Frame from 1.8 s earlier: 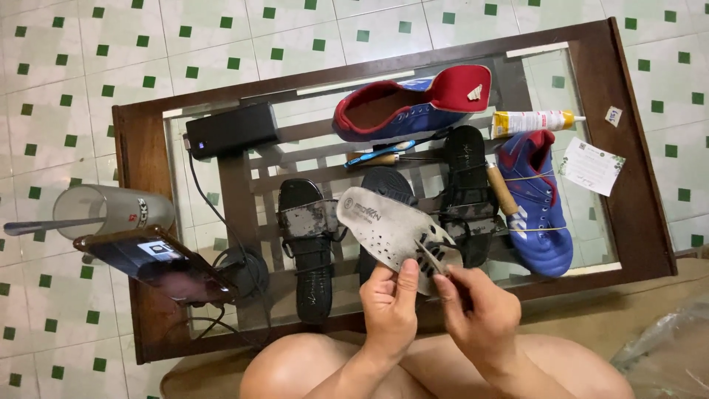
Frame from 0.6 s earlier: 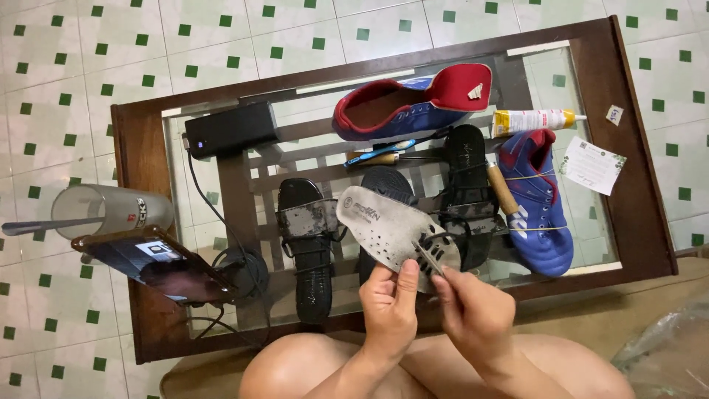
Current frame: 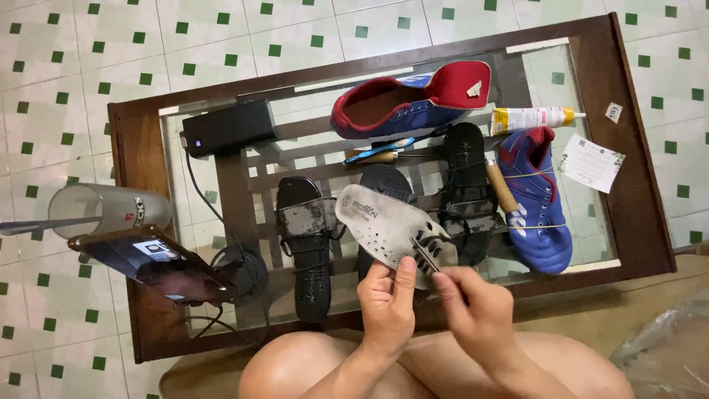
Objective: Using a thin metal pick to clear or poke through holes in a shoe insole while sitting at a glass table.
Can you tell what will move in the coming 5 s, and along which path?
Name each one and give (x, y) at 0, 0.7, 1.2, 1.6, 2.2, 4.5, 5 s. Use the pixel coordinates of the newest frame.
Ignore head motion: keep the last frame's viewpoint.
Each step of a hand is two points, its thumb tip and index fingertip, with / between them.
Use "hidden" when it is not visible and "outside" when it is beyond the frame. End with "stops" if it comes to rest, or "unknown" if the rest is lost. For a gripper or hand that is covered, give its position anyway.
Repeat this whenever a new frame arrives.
grey perforated insole: (395, 231) (393, 228) (394, 241) (394, 264) (404, 282) (393, 245) (416, 279)
thin metal pick (tweezers): (429, 256) (432, 258) (426, 279) (428, 325) (432, 382) hidden hidden
black shoelace: (430, 247) (431, 244) (427, 263) (431, 287) (431, 300) (416, 251) (450, 297)
left hand: (411, 266)/(417, 254) (412, 264)/(420, 261) (406, 275)/(418, 268) (400, 288)/(411, 280) (395, 293)/(409, 288) (373, 258)/(380, 256) (398, 299)/(410, 296)
right hand: (442, 278)/(441, 282) (453, 270)/(440, 281) (446, 288)/(448, 288) (448, 338)/(450, 335) (450, 385)/(457, 383) unknown

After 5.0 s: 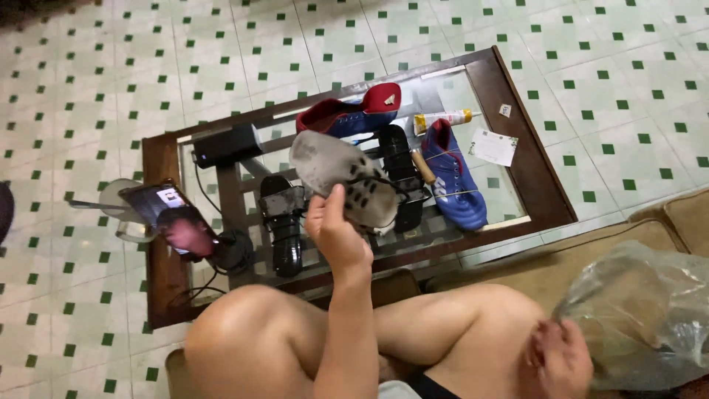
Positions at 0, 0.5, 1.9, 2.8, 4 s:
grey perforated insole: (345, 177) (318, 207) (370, 201) (362, 185) (358, 191)
black shoelace: (368, 188) (368, 211) (400, 200) (401, 202) (390, 210)
left hand: (335, 191)/(343, 190) (312, 216)/(325, 210) (361, 213)/(372, 199) (364, 212)/(373, 196) (365, 223)/(373, 210)
right hand: (556, 335)/(559, 321) (412, 223)/(408, 214) (406, 206)/(403, 198) (383, 209)/(383, 201) (381, 222)/(374, 212)

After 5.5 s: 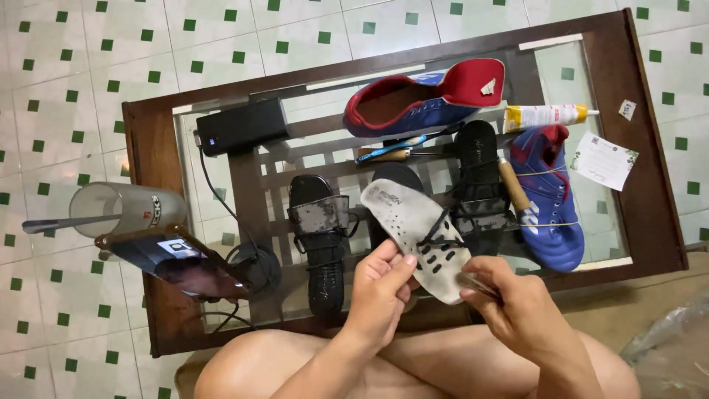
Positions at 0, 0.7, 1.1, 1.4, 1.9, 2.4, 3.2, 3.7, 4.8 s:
grey perforated insole: (418, 235) (405, 224) stops
thin metal pick (tweezers): (481, 287) (443, 261) (441, 259) (438, 257) (435, 258) (439, 259) (440, 259) (435, 260) (435, 262)
left hand: (412, 259)/(425, 237) (413, 263)/(423, 253) (416, 265)/(423, 263) (415, 266)/(423, 257) (417, 268)/(422, 242) (413, 264)/(416, 235) (412, 265)/(417, 239) (417, 267)/(418, 235) (414, 266)/(418, 241)
right hand: (468, 296)/(467, 271) (458, 276)/(461, 265) (452, 273)/(455, 266) (453, 271)/(453, 263) (450, 275)/(449, 267) (450, 275)/(453, 267) (455, 276)/(454, 265) (449, 277)/(447, 269) (448, 275)/(447, 269)

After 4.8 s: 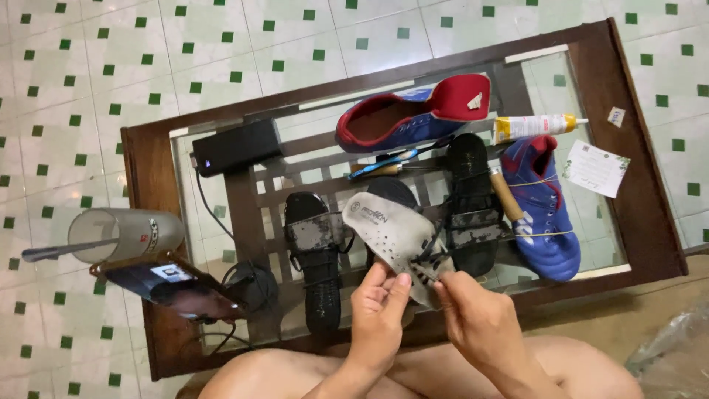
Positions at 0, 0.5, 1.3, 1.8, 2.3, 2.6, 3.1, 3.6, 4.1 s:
grey perforated insole: (397, 238) (388, 206) (398, 243) (398, 239) stops
black shoelace: (430, 255) (423, 223) (428, 240) (433, 258) stops
left hand: (407, 281)/(411, 255) (397, 241)/(392, 216) (402, 285)/(407, 279) (410, 284)/(417, 283) (414, 283)/(423, 271) (414, 282)/(423, 277) (414, 283)/(423, 274) (419, 288)/(425, 290) (418, 287)/(426, 287)

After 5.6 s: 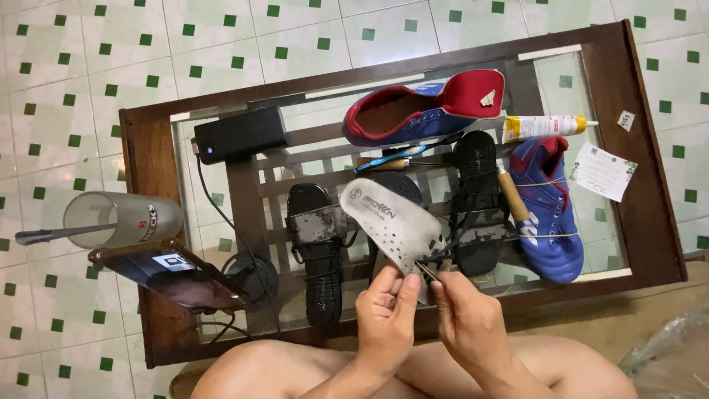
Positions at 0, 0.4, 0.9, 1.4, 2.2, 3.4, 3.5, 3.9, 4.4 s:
right hand: (439, 288)/(436, 282) (437, 287)/(437, 283) (437, 289)/(437, 280) (436, 289)/(435, 281) (435, 289)/(435, 283) (433, 289)/(433, 285) (435, 288)/(434, 282) (445, 287)/(443, 274) (447, 291)/(449, 276)

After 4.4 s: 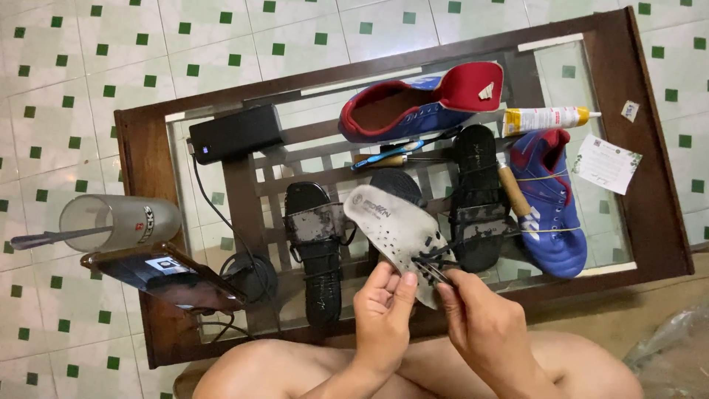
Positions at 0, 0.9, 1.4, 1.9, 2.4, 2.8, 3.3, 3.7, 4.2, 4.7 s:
grey perforated insole: (399, 234) (401, 235) (400, 235) (402, 234) (409, 243) (410, 244) (403, 241) stops
thin metal pick (tweezers): (436, 274) (434, 270) (432, 268) (434, 268) (444, 277) (464, 292) (457, 316) (455, 313) stops
left hand: (413, 281)/(420, 267) (413, 277)/(420, 264) (416, 281)/(424, 274) (417, 280)/(425, 271) (416, 279)/(423, 269) (416, 281)/(425, 267) (404, 282)/(407, 258) (403, 281)/(406, 254) (407, 287)/(412, 267) (409, 287)/(413, 261)
right hand: (447, 290)/(448, 274) (449, 285)/(447, 273) (448, 286)/(444, 272) (456, 285)/(447, 260) (476, 307)/(462, 287) (487, 323)/(474, 307) (439, 310)/(441, 298) (440, 308)/(442, 291) (441, 307)/(441, 293) (437, 308)/(436, 295)

